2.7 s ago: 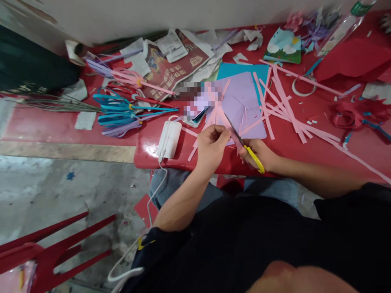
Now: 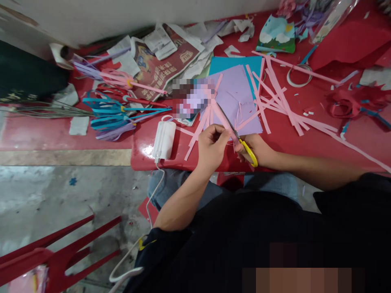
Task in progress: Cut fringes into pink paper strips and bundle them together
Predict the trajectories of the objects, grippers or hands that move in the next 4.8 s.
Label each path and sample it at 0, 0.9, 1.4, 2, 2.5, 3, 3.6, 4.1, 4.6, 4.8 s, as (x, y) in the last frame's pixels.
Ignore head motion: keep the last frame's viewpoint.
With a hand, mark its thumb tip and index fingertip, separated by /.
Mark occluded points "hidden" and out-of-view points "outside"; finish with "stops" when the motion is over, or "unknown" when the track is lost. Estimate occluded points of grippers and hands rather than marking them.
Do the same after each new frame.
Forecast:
scissors with yellow and red handles: (239, 140) (248, 130) (256, 147) (247, 131) (240, 145) (240, 144) (238, 144) (238, 142) (235, 146) (235, 148)
pink paper strip: (225, 123) (211, 119) (215, 162) (222, 126) (218, 121) (220, 122) (219, 122) (216, 120) (208, 118) (211, 120)
left hand: (229, 129)/(227, 138) (213, 121)/(210, 126) (235, 134)/(231, 144) (223, 123)/(221, 132) (223, 125)/(222, 133) (225, 127)/(224, 135) (224, 125)/(222, 136) (225, 123)/(220, 135) (214, 117)/(210, 131) (217, 119)/(212, 132)
right hand: (230, 149)/(240, 154) (232, 150)/(238, 149) (245, 143)/(242, 141) (247, 147)/(243, 141) (237, 158)/(242, 154) (238, 155)/(243, 155) (236, 155)/(243, 155) (230, 157)/(241, 157) (230, 163)/(240, 158) (237, 165)/(238, 159)

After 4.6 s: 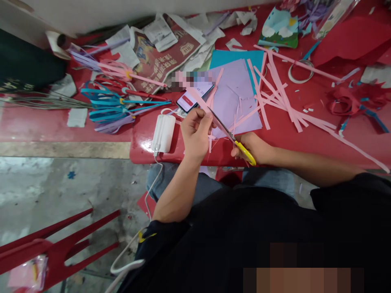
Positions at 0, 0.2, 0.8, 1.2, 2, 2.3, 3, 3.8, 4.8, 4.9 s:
scissors with yellow and red handles: (233, 140) (233, 142) (237, 136) (237, 135) (246, 124) (246, 126) (239, 137) stops
pink paper strip: (208, 111) (211, 113) (227, 126) (229, 127) (242, 143) (233, 134) (226, 124) (221, 120) (227, 115) (227, 114)
left hand: (213, 109)/(209, 124) (216, 111)/(211, 125) (228, 119)/(222, 133) (229, 121)/(223, 134) (232, 126)/(234, 127) (230, 119)/(225, 130) (230, 119)/(223, 131) (226, 117)/(218, 132) (234, 128)/(228, 136) (234, 128)/(227, 136)
right hand: (229, 156)/(239, 153) (235, 158)/(236, 154) (240, 151)/(241, 151) (233, 148)/(240, 151) (237, 136)/(238, 147) (233, 138)/(235, 149) (237, 156)/(235, 152) (228, 154)/(238, 151) (226, 150)/(236, 149) (225, 150)/(235, 149)

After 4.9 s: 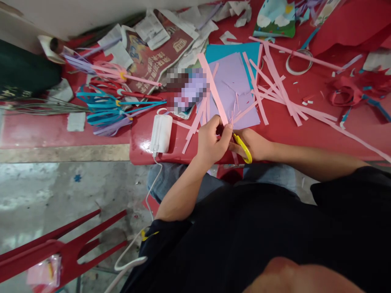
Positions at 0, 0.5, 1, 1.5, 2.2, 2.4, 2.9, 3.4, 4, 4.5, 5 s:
scissors with yellow and red handles: (234, 133) (234, 134) (233, 134) (233, 133) (234, 132) (234, 130) (238, 125) (234, 128) (239, 122) stops
pink paper strip: (222, 111) (222, 110) (220, 112) (220, 112) (220, 115) (220, 114) (220, 112) (215, 111) (206, 108) (211, 108) (199, 106)
left hand: (230, 125)/(224, 133) (230, 124)/(224, 134) (230, 123)/(224, 134) (230, 123)/(224, 134) (230, 123)/(223, 134) (230, 124)/(225, 134) (233, 121)/(226, 132) (230, 119)/(224, 131) (224, 119)/(219, 128) (230, 122)/(225, 130) (221, 116)/(218, 126)
right hand: (223, 148)/(233, 146) (223, 149)/(235, 146) (223, 151)/(235, 147) (222, 150)/(236, 147) (223, 150)/(236, 152) (223, 149)/(237, 151) (224, 146)/(232, 143) (232, 141)/(232, 144) (226, 140)/(236, 143) stops

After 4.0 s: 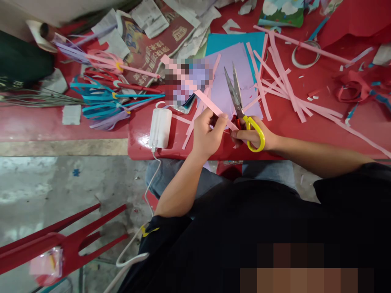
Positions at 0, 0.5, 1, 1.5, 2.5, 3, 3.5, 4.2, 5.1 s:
pink paper strip: (208, 102) (212, 101) (201, 99) (193, 97) (195, 96) (201, 93) stops
left hand: (226, 113)/(221, 123) (232, 117)/(227, 125) (223, 110)/(220, 120) (217, 105)/(213, 118) (223, 109)/(218, 120) (231, 114)/(225, 123) stops

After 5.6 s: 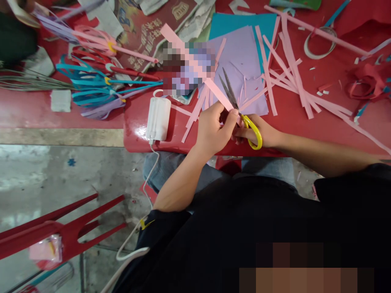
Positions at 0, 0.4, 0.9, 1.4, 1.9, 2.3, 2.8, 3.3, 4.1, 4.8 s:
pink paper strip: (208, 81) (210, 82) (201, 85) (199, 87) (199, 86) (202, 89) (202, 88) (202, 90) (204, 88) (202, 86)
left hand: (241, 108)/(233, 118) (241, 110)/(233, 119) (231, 102)/(225, 113) (221, 96)/(220, 108) (219, 96)/(222, 108) (217, 98)/(225, 98) (218, 98)/(225, 99) (218, 97)/(225, 100) (223, 99)/(223, 112) (224, 98)/(222, 113)
right hand: (228, 136)/(236, 135) (226, 140)/(236, 142) (238, 119)/(241, 137) (247, 111)/(242, 133) (247, 115)/(242, 137) (246, 115)/(241, 135) (243, 118)/(241, 135) (240, 120)/(241, 136) (230, 135)/(234, 144) (230, 134)/(234, 144)

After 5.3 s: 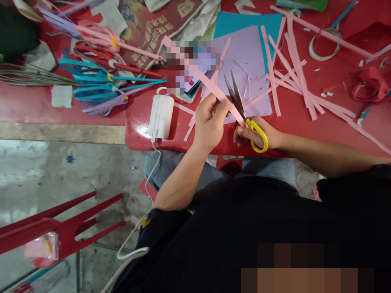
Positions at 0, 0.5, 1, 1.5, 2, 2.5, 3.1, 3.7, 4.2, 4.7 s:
scissors with yellow and red handles: (244, 117) (244, 118) (246, 116) (244, 114) (244, 115) (244, 114) (247, 119) (248, 119) (248, 119) (251, 110)
pink paper strip: (208, 84) (216, 86) (224, 89) (223, 87) (222, 86) (222, 86) (242, 97) (243, 98) (242, 94) (230, 87)
left hand: (230, 97)/(228, 111) (238, 101)/(238, 112) (245, 107)/(247, 113) (244, 105)/(246, 113) (245, 102)/(246, 112) (245, 103)/(247, 112) (253, 113)/(247, 122) (255, 113)/(246, 123) (253, 112)/(248, 122) (241, 100)/(233, 117)
right hand: (234, 133)/(238, 143) (234, 134)/(238, 142) (234, 139)/(238, 143) (236, 137)/(238, 142) (238, 135)/(239, 141) (237, 136)/(238, 141) (233, 146)/(245, 144) (232, 146)/(243, 142) (233, 147)/(252, 143) (235, 130)/(238, 139)

